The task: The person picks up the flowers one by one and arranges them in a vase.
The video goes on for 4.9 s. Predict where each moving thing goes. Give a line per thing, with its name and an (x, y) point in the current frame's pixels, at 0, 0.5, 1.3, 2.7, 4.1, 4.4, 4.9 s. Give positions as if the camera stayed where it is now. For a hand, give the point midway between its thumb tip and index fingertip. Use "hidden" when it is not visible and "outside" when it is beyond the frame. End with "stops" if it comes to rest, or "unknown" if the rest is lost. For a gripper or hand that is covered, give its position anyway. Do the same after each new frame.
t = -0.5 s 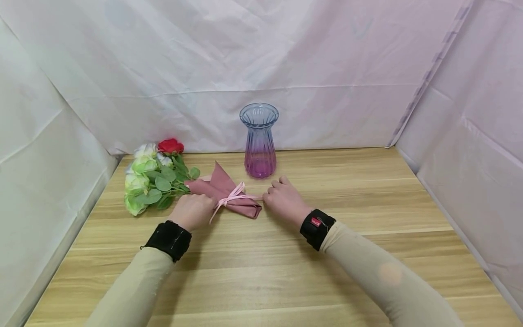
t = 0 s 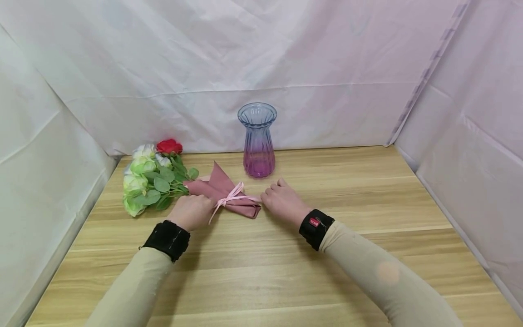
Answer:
left hand: (209, 211) (207, 212) (200, 209) (191, 212) (181, 217) (177, 219) (172, 220)
right hand: (269, 202) (268, 202) (273, 200) (284, 199) (293, 197) (295, 195) (301, 196)

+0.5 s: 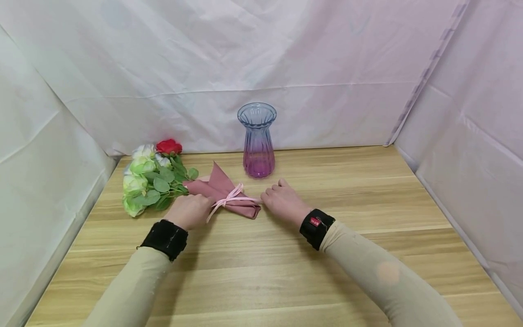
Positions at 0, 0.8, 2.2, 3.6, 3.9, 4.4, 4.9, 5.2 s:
left hand: (207, 212) (200, 210) (191, 212) (181, 218) (176, 219) (172, 220) (168, 222) (165, 222)
right hand: (268, 202) (273, 200) (284, 199) (293, 197) (295, 195) (301, 196) (306, 195) (309, 194)

